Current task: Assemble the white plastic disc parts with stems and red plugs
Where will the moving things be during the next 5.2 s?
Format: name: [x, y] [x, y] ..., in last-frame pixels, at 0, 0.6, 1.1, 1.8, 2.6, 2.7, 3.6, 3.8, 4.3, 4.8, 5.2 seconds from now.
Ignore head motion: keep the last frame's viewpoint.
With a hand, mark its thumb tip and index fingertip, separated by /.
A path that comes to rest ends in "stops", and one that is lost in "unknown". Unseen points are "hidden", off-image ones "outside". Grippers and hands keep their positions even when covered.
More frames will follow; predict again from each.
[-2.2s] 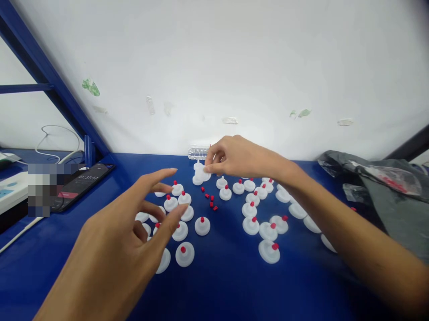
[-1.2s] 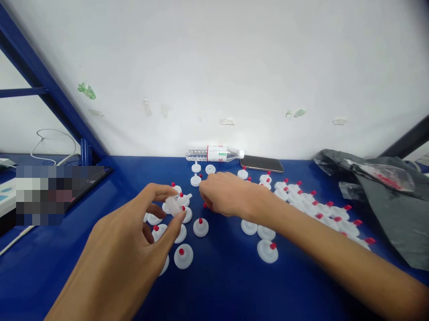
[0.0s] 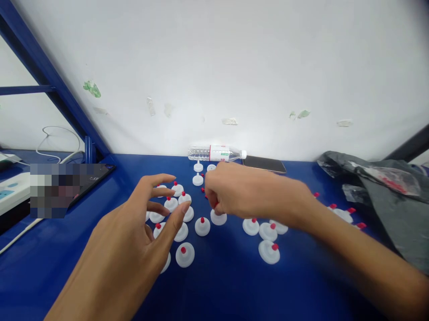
white plastic disc with stem: [219, 217] [195, 223] stops
white plastic disc with stem: [211, 168] [215, 170] [218, 172] [179, 200] [174, 201] [173, 199] [172, 200] [170, 200] [170, 200] [218, 221] [214, 222]
small red plug: [216, 209] [216, 209] [216, 209] [216, 209] hidden hidden hidden [181, 179] [180, 193] [201, 206] [215, 215]
left hand: [187, 202]/[172, 182] [186, 202]/[175, 183] [190, 201]/[179, 185] [191, 205]/[181, 192] [183, 205]/[173, 192] [183, 203]/[172, 188] [189, 202]/[180, 193] [186, 202]/[178, 194] [185, 204]/[176, 178] [184, 201]/[176, 173] [182, 201]/[181, 181]
right hand: [220, 206]/[219, 210] [205, 178]/[206, 177] [220, 171]/[217, 169] [207, 208]/[201, 201] [213, 242]/[216, 246] [215, 241]/[216, 247] [190, 184]/[184, 190] [189, 180]/[184, 187] [184, 196]/[184, 199] [224, 217]/[219, 215] [203, 178]/[209, 175]

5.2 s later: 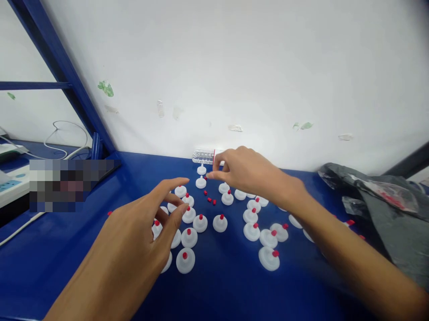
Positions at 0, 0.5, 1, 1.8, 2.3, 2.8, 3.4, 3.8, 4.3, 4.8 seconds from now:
white plastic disc with stem: [200, 183] [196, 185] [176, 204] [175, 207] [180, 206] [181, 204] [180, 206] [182, 204] [185, 208] [206, 201]
small red plug: [206, 193] [206, 193] [209, 197] hidden hidden hidden hidden [198, 187] hidden hidden
left hand: [190, 202]/[189, 183] [190, 202]/[181, 182] [190, 201]/[184, 193] [182, 206]/[181, 183] [192, 205]/[187, 179] [190, 206]/[191, 180] [192, 207]/[187, 178] [192, 208]/[182, 179] [193, 210]/[187, 185] [192, 194]/[180, 169]
right hand: [208, 181]/[213, 179] [199, 178]/[196, 182] [214, 197]/[216, 197] [202, 193]/[196, 195] [191, 203]/[185, 205] [190, 199]/[179, 212] [187, 216]/[187, 218] [199, 198]/[196, 192] [187, 205]/[194, 203] [205, 197]/[210, 200]

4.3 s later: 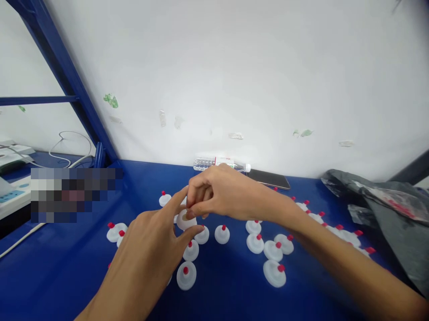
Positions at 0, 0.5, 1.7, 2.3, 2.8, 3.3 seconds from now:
white plastic disc with stem: [186, 218] [208, 211] [201, 216] stops
white plastic disc with stem: [202, 179] [202, 179] [201, 178] [180, 201] [183, 207] [177, 200]
left hand: [195, 221]/[188, 194] [194, 204]/[182, 178] [183, 204]/[181, 187] [194, 208]/[183, 182] [198, 206]/[188, 190] [193, 201]/[170, 163]
right hand: [189, 216]/[196, 215] [207, 206]/[212, 210] [205, 172]/[204, 169] [194, 192]/[188, 192] [181, 189]/[176, 190] [181, 186]/[176, 186]

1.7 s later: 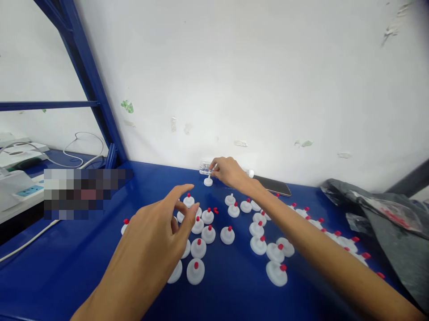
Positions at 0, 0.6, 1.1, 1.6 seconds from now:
white plastic disc with stem: [208, 181] [201, 199] [202, 203] [198, 197]
left hand: [197, 204]/[193, 188] [208, 207]/[196, 184] [212, 205]/[200, 192] [208, 200]/[187, 166]
right hand: [211, 176]/[210, 173] [208, 192]/[202, 193] [201, 189]/[196, 190] [201, 186]/[196, 186]

